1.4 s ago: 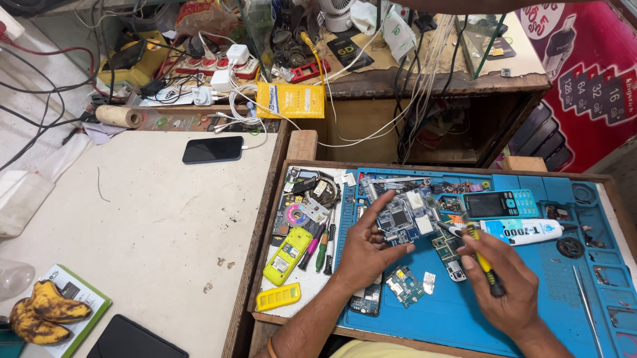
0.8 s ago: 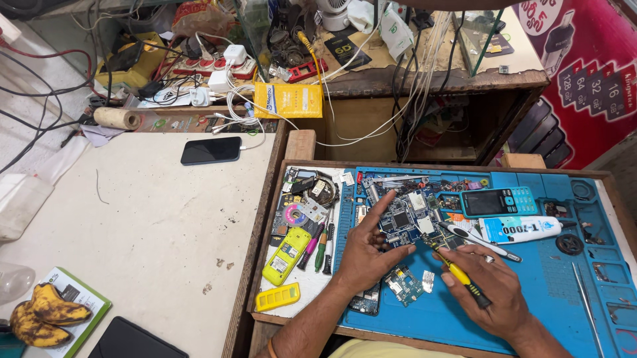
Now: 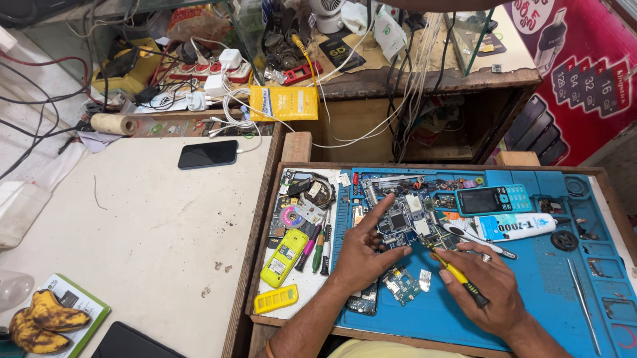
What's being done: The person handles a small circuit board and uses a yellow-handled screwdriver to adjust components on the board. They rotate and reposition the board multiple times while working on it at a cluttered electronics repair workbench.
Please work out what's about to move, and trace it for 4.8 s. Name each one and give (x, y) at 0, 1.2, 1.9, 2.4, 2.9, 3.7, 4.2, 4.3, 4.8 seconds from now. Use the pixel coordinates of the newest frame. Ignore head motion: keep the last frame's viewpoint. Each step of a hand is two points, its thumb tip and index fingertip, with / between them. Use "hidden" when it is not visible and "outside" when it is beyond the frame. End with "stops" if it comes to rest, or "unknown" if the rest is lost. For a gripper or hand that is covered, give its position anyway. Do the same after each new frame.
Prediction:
blue circuit board: (403, 221) (419, 232) (416, 224) (428, 233) (432, 231) (429, 229) (423, 239) (420, 241) (414, 245)
yellow-handled screwdriver: (456, 272) (477, 256) (478, 259) (476, 252) (480, 252) (478, 253) (473, 255) (471, 255) (472, 241)
left hand: (408, 254)/(392, 193) (409, 256)/(413, 236) (406, 252)/(383, 190) (410, 256)/(385, 190) (398, 233)/(399, 231) (392, 228)/(398, 229) (383, 219)/(389, 214) (380, 216)/(384, 209) (376, 216)/(381, 207)
right hand: (444, 275)/(440, 251) (451, 262)/(459, 233) (453, 258)/(457, 239) (457, 249)/(449, 248) (460, 250)/(451, 246) (458, 253)/(451, 249) (454, 257)/(448, 251) (454, 258)/(447, 251) (450, 259)/(460, 220)

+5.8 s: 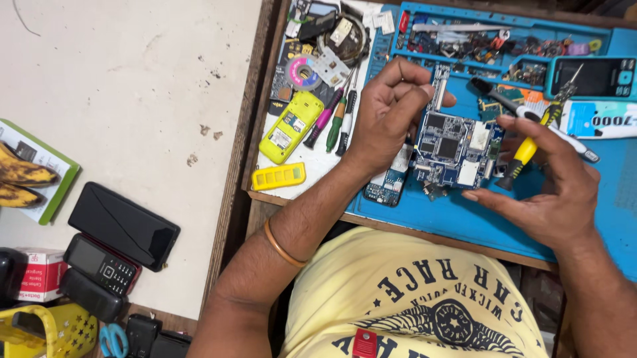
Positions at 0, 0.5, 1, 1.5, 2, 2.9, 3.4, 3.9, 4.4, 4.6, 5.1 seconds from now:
blue circuit board: (457, 149) (466, 152) (475, 171) (470, 183) (472, 181) (459, 180) (449, 181) (460, 171) (461, 171) (463, 171) (451, 175)
yellow-handled screwdriver: (527, 147) (544, 141) (541, 156) (546, 164) (548, 163) (535, 173) (514, 180) (536, 175) (535, 174) (540, 176) (519, 176)
left hand: (429, 88)/(428, 82) (434, 89)/(443, 51) (459, 233)/(428, 66) (439, 233)/(426, 94) (439, 230)/(431, 87) (442, 157)/(429, 79) (410, 122)/(419, 136) (436, 145)/(440, 147) (439, 159)/(443, 159) (441, 159)/(449, 137) (413, 117)/(426, 131)
right hand: (472, 194)/(520, 119) (488, 201)/(534, 113) (494, 214)/(531, 127) (496, 222)/(533, 136) (496, 219)/(537, 136) (476, 219)/(527, 137) (472, 214)/(511, 158) (478, 213)/(529, 150) (479, 217)/(527, 148) (480, 218)/(530, 150) (470, 213)/(510, 154)

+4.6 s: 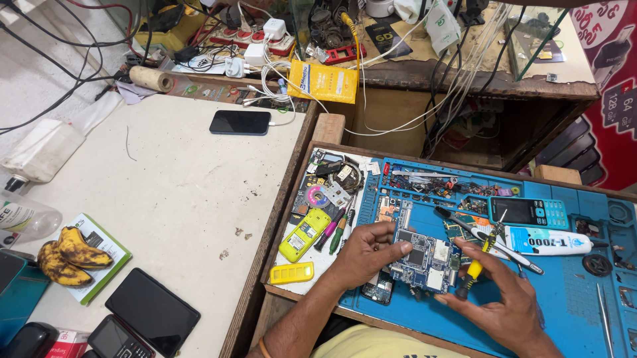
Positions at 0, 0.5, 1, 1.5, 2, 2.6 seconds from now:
blue circuit board: (424, 261) (417, 264) (417, 264) (434, 248) stops
yellow-handled screwdriver: (476, 266) (464, 268) (465, 267) (485, 259) stops
left hand: (406, 248)/(412, 236) (386, 220)/(397, 231) (385, 220)/(400, 231) (406, 247)/(408, 222) (409, 264)/(407, 225) (413, 270)/(409, 226)
right hand: (443, 302)/(464, 247) (438, 301)/(453, 249) (438, 301)/(455, 249) (448, 289)/(477, 239) (450, 288)/(481, 238) (452, 285)/(483, 240)

